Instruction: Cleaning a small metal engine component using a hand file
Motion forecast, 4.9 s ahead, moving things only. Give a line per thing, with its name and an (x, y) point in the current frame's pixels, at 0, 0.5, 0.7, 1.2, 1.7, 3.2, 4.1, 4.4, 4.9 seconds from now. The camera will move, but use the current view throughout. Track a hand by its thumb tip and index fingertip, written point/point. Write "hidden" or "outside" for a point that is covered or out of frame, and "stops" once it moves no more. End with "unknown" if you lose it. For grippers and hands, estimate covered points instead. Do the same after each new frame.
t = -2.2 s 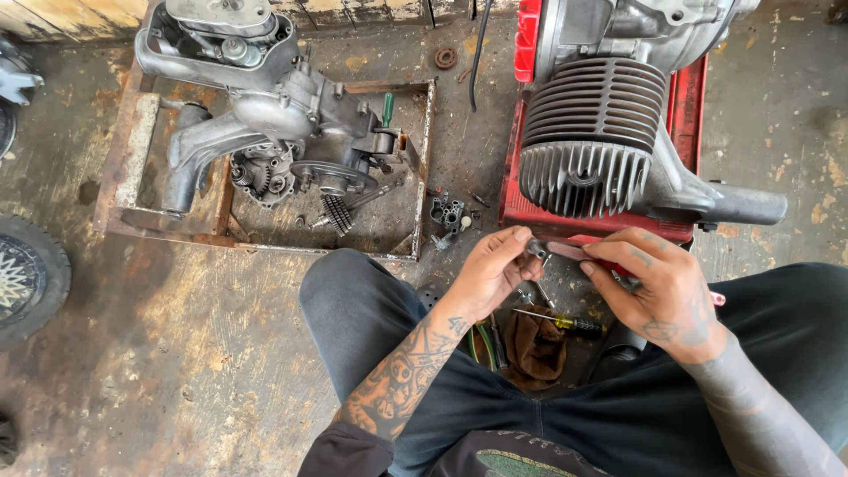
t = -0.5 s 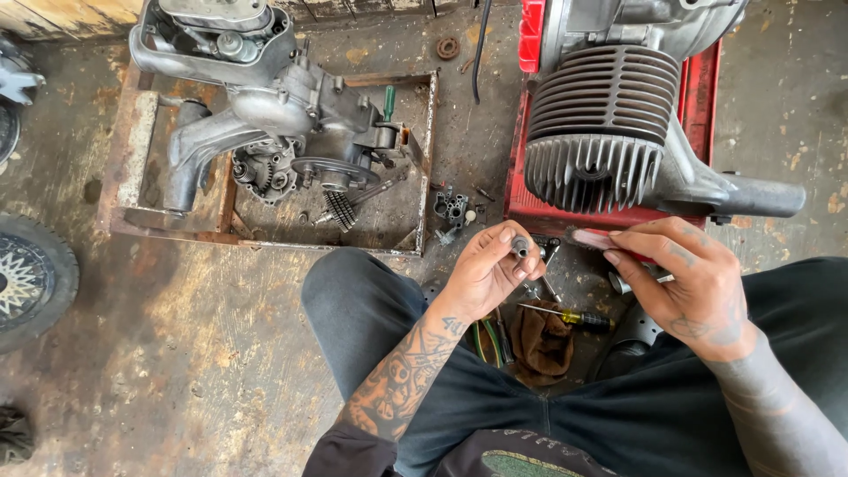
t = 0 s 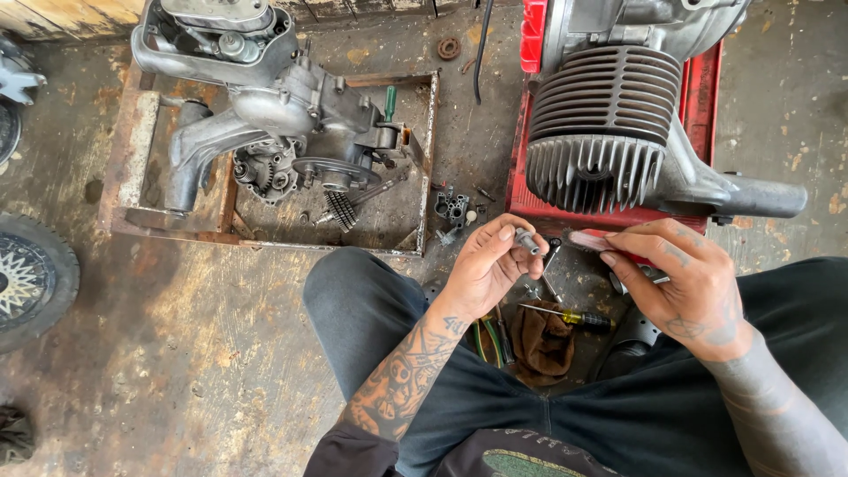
pink-handled brush-like file: (620, 246) (619, 247) (620, 247) (619, 248) (620, 249) (610, 267) (620, 265) (616, 266) (613, 267)
small hollow metal cylinder: (526, 241) (534, 248) (546, 265) (555, 270) (559, 267) (537, 242) (559, 284) (550, 287) (547, 280)
left hand: (509, 233)/(529, 231) (528, 251)/(540, 221) (541, 280)/(540, 252) (550, 288)/(554, 256) (550, 287)/(554, 247) (521, 230)/(537, 226) (574, 300)/(549, 277) (570, 293)/(546, 274) (566, 289)/(540, 268)
right hand: (610, 259)/(613, 237) (611, 259)/(614, 237) (612, 258)/(615, 236) (612, 259)/(616, 237) (614, 259)/(616, 238) (598, 275)/(601, 254) (614, 271)/(613, 252) stops

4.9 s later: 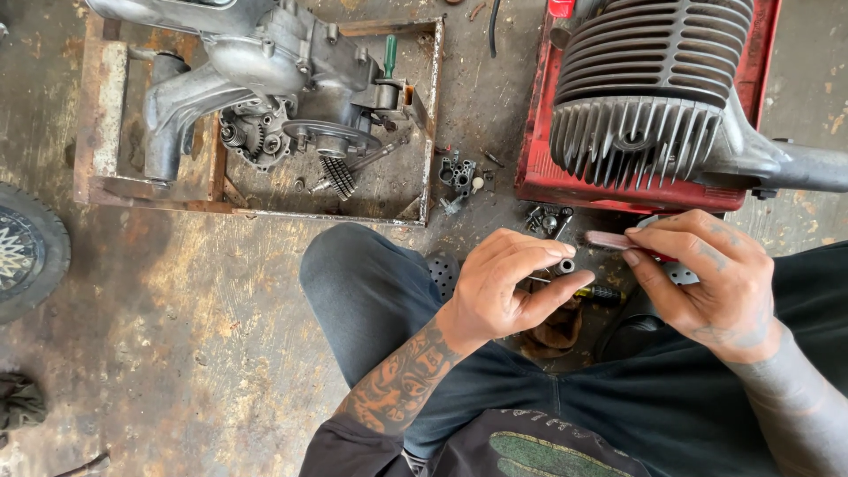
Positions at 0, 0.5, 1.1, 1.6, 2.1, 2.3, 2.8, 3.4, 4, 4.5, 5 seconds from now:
pink-handled brush-like file: (639, 246) (641, 247) (635, 259) (645, 230) (641, 233) (656, 228) (635, 246) (634, 255) (654, 261) (715, 276) (730, 293)
small hollow metal cylinder: (564, 266) (562, 263) (565, 219) (572, 218) (562, 211) (566, 209) (560, 224) (554, 237) (508, 226) (454, 169) hidden
left hand: (585, 275)/(558, 255) (586, 274)/(554, 258) (544, 214)/(563, 196) (548, 217)/(560, 194) (547, 209)/(545, 191) (546, 209)/(542, 192) (546, 214)/(549, 200) (549, 215)/(560, 210) (510, 198)/(516, 232) (446, 156)/(454, 162) (463, 196)/(463, 193)
right hand: (637, 251)/(636, 232) (637, 252)/(639, 233) (617, 265)/(624, 246) (634, 241)/(639, 220) (621, 234)/(621, 219) (634, 229)/(637, 214) (617, 247)/(616, 232) (610, 257)/(612, 238) (636, 265)/(641, 245) (699, 277)/(704, 257) (707, 284)/(718, 269)

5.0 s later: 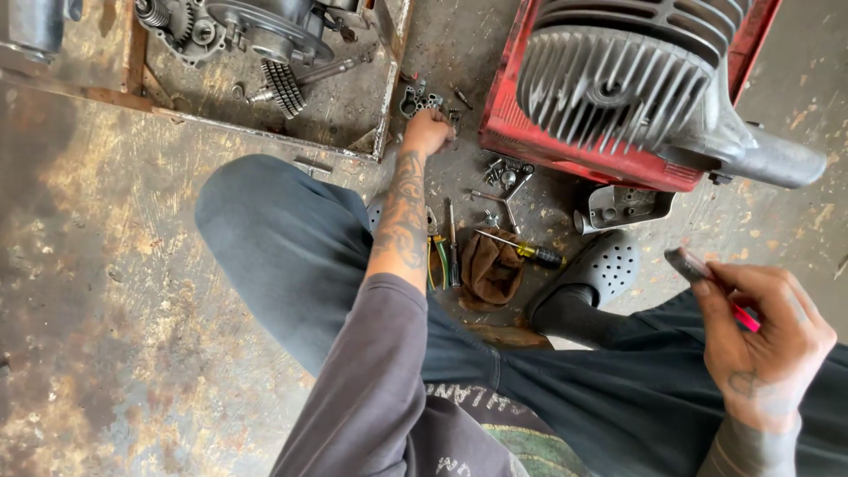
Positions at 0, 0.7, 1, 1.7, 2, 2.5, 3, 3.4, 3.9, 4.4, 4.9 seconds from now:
pink-handled brush-like file: (722, 295) (652, 284) (663, 289) (680, 294) (688, 283) (694, 226) (658, 228) (657, 220) (653, 214) (625, 233) (640, 222)
small brass-tipped plunger with spring: hidden hidden hidden hidden hidden (497, 180) (573, 216) (571, 215) (566, 205) (558, 197) (553, 202)
left hand: (446, 135)/(447, 131) (473, 138)/(479, 131) (474, 147)/(476, 136) (489, 169)/(481, 159) (482, 170)/(484, 168) (500, 172)/(503, 169) (564, 235)/(573, 210) (564, 223)/(573, 201) (546, 214)/(552, 198) (545, 209)/(550, 192) (542, 218)/(559, 191)
right hand: (700, 282)/(717, 269) (640, 287)/(649, 268) (656, 288)/(662, 273) (668, 295)/(677, 276) (677, 285)/(686, 260) (676, 234)/(684, 208) (643, 227)/(646, 222) (639, 223)/(641, 216) (633, 215)/(638, 206) (613, 234)/(612, 227) (620, 221)/(625, 210)

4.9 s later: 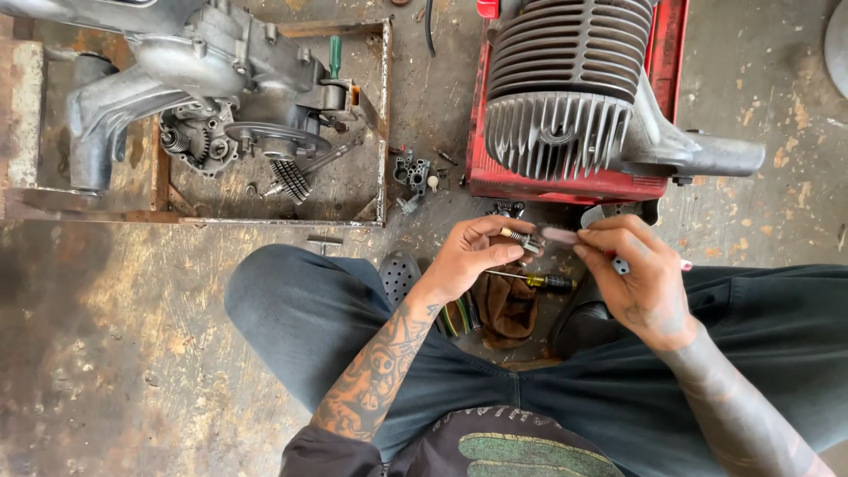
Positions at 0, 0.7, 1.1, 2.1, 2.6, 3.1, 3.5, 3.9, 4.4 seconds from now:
pink-handled brush-like file: (594, 242) (580, 253) (581, 244) (577, 251) (582, 242) (594, 246) (585, 251) (584, 248) (581, 254)
small brass-tipped plunger with spring: (522, 240) (514, 232) (516, 231) (510, 232) (510, 225) (518, 238) (516, 233) (514, 232) (518, 240)
left hand: (516, 255)/(526, 230) (517, 244)/(527, 218) (516, 242)/(526, 218) (513, 241)/(522, 224) (508, 231)/(514, 206) (513, 246)/(528, 218) (514, 240)/(523, 212) (509, 237)/(516, 213) (510, 244)/(519, 219)
right hand: (578, 245)/(578, 235) (567, 251)/(565, 242) (568, 244)/(567, 237) (559, 252)/(558, 242) (566, 243)/(563, 238) (578, 255)/(580, 241) (570, 251)/(567, 247) (571, 251)/(566, 245) (564, 259)/(560, 255)

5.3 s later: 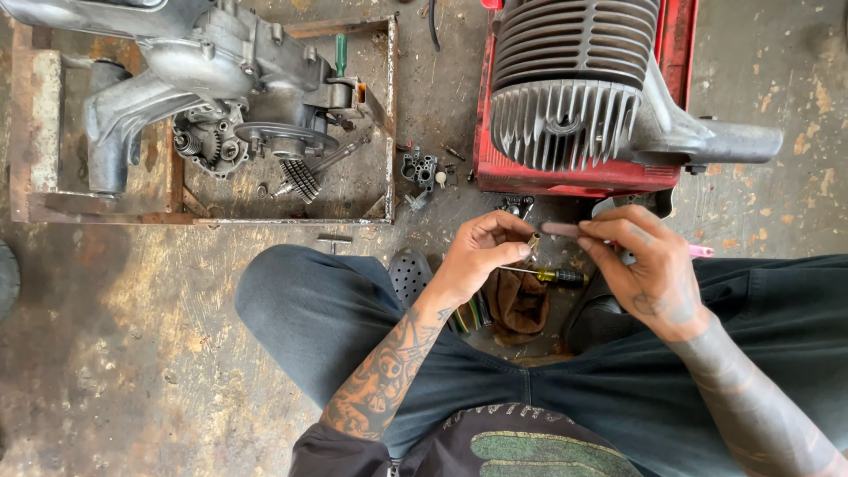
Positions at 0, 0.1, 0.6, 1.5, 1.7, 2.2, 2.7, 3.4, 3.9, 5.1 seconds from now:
pink-handled brush-like file: (600, 236) (591, 245) (597, 245) (599, 237) (593, 240) (606, 237) (594, 240) (607, 232) (606, 236) (617, 232)
small brass-tipped plunger with spring: (533, 245) (530, 248) (530, 249) (515, 229) (517, 228) (524, 241) (528, 244) (531, 246) (534, 251) (530, 238)
left hand: (525, 254)/(529, 234) (524, 254)/(530, 234) (519, 251)/(535, 225) (504, 230)/(509, 217) (508, 231)/(509, 217) (510, 237)/(515, 224) (516, 241)/(525, 232) (520, 246)/(518, 241) (526, 252)/(519, 242) (516, 237)/(524, 231)
right hand: (585, 247)/(584, 232) (578, 253)/(578, 237) (582, 252)/(581, 236) (583, 245)/(584, 230) (577, 250)/(576, 235) (588, 245)/(589, 231) (581, 247)/(581, 233) (594, 237)/(591, 225) (590, 242)/(592, 230) (595, 227)/(600, 219)

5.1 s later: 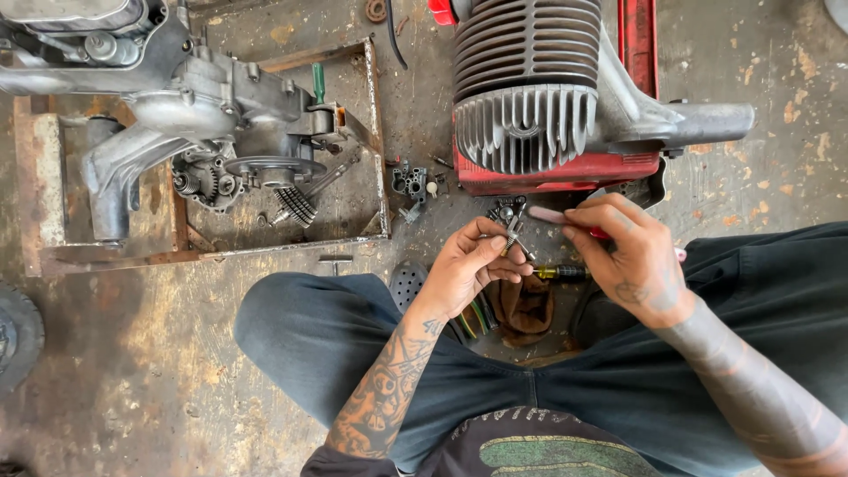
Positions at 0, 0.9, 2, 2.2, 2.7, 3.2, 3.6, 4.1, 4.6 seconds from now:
pink-handled brush-like file: (588, 228) (559, 262) (567, 273) (562, 275) (571, 288) (597, 290) (613, 295) (634, 290) (609, 276)
small brass-tipped plunger with spring: (510, 241) (495, 249) hidden hidden hidden hidden hidden hidden hidden
small round metal cap: hidden hidden hidden hidden hidden hidden (492, 253) (513, 263) (531, 258)
left hand: (496, 242)/(503, 235) (488, 249)/(490, 246) (413, 173)/(416, 168) (422, 185)/(423, 184) (428, 196)/(433, 185) (447, 240)/(454, 236) (484, 267)/(488, 262) (509, 273)/(519, 261) (519, 276)/(544, 254)
right hand: (567, 226)/(570, 217) (553, 274)/(543, 257) (563, 285)/(559, 270) (554, 290)/(550, 274) (564, 301)/(550, 283) (586, 296)/(578, 278) (600, 301)/(592, 283) (625, 293)/(616, 272) (600, 287)/(592, 261)

